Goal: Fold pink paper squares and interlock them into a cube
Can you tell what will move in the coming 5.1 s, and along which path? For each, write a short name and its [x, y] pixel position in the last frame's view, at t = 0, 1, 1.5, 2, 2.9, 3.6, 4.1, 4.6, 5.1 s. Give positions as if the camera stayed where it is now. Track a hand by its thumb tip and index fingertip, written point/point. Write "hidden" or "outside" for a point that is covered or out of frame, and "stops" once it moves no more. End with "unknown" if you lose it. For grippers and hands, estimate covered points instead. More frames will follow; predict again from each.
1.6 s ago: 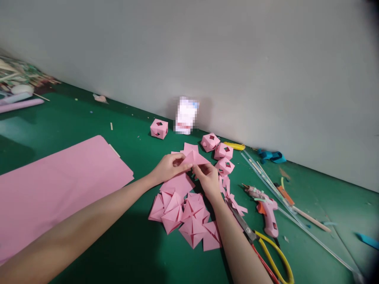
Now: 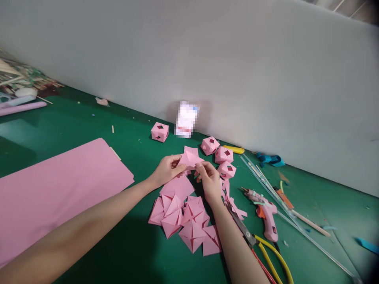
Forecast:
pink paper square with creases: [189, 159] [186, 164] [186, 163] [197, 160] [192, 161] [193, 158] [192, 163] [191, 163] [189, 160]
left hand: [188, 165]/[186, 168] [190, 171]/[188, 173] [187, 171]/[185, 174] [190, 168]/[186, 168] [186, 170]/[179, 172] [192, 168]/[187, 167] [193, 169]/[184, 169] [190, 168]/[179, 173] [188, 165]/[179, 168]
right hand: [199, 163]/[197, 167] [205, 163]/[205, 166] [194, 165]/[194, 171] [206, 162]/[205, 170] [199, 165]/[201, 171] [200, 163]/[199, 168] [192, 170]/[192, 173] [194, 168]/[194, 172] [199, 165]/[198, 167]

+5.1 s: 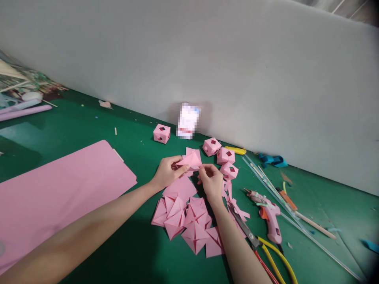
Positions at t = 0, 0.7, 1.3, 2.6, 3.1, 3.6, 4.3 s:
left hand: [190, 166]/[182, 169] [190, 164]/[181, 167] [191, 164]/[183, 166] [190, 159]/[189, 165] [190, 160]/[189, 164] [188, 165]/[188, 161] [192, 170]/[191, 161]
right hand: [201, 166]/[200, 168] [203, 166]/[202, 168] [199, 163]/[198, 166] [195, 168]/[193, 163] [191, 169]/[194, 161] [196, 167]/[197, 162] [192, 169]/[195, 163]

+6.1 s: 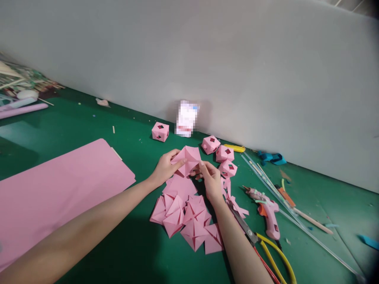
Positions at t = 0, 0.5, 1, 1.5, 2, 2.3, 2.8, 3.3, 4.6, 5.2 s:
pink paper square with creases: [188, 161] [187, 161] [187, 161] [187, 161] [187, 161] [187, 164] [188, 169] [188, 164] [191, 163] [192, 166]
left hand: [187, 159]/[187, 157] [187, 159]/[187, 157] [186, 158]/[186, 158] [187, 159]/[186, 159] [188, 161]/[187, 157] [188, 163]/[187, 156] [186, 169]/[189, 157] [191, 171]/[189, 152] stops
right hand: [201, 161]/[195, 168] [197, 163]/[194, 166] [199, 163]/[195, 165] [197, 163]/[197, 163] [196, 164]/[196, 161] [199, 163]/[192, 168] [186, 169]/[188, 161] [192, 166]/[191, 161] [195, 165]/[195, 166] [197, 164]/[197, 168]

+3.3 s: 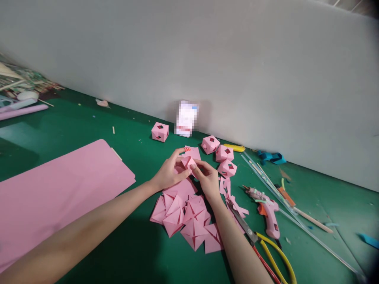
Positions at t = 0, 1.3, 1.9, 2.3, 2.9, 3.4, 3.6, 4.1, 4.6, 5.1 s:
left hand: [191, 171]/[188, 152] [192, 168]/[187, 152] [193, 169]/[189, 154] [192, 171]/[189, 156] [194, 173]/[191, 160] [194, 175]/[193, 163] [194, 174]/[192, 164] [194, 173]/[192, 165] [193, 174]/[190, 163] [194, 172]/[189, 158]
right hand: [192, 165]/[191, 161] [195, 165]/[195, 166] [197, 164]/[196, 167] [197, 163]/[197, 167] [197, 164]/[196, 167] [195, 166]/[195, 166] [196, 166]/[195, 165] [195, 166]/[195, 165] [195, 165]/[194, 165] [193, 165]/[193, 162]

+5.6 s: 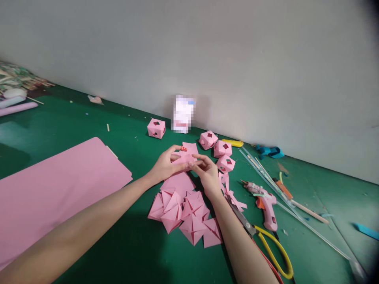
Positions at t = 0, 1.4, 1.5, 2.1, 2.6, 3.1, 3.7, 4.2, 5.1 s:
left hand: [190, 166]/[186, 152] [187, 158]/[179, 144] [187, 158]/[179, 145] [188, 159]/[182, 148] [188, 160]/[182, 148] [188, 158]/[181, 150] [187, 161]/[183, 150] stops
right hand: [190, 163]/[192, 157] [191, 164]/[195, 156] [192, 163]/[196, 154] [190, 162]/[188, 164] [189, 163]/[187, 162] [190, 161]/[189, 161] [190, 163]/[188, 162] [196, 160]/[197, 162] [189, 163]/[190, 166]

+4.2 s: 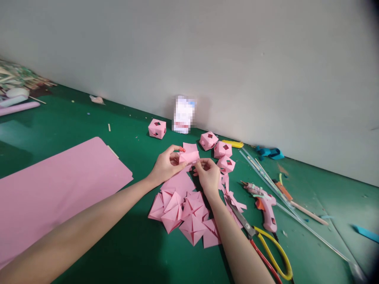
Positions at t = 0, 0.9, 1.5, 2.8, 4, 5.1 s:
left hand: [188, 163]/[184, 152] [188, 164]/[185, 151] [181, 158]/[179, 148] [188, 159]/[181, 143] [182, 151]/[174, 139] [187, 157]/[178, 138]
right hand: [197, 160]/[197, 162] [189, 163]/[190, 167] [196, 164]/[197, 165] [191, 161]/[192, 152] [193, 162]/[188, 159] [189, 164]/[189, 168]

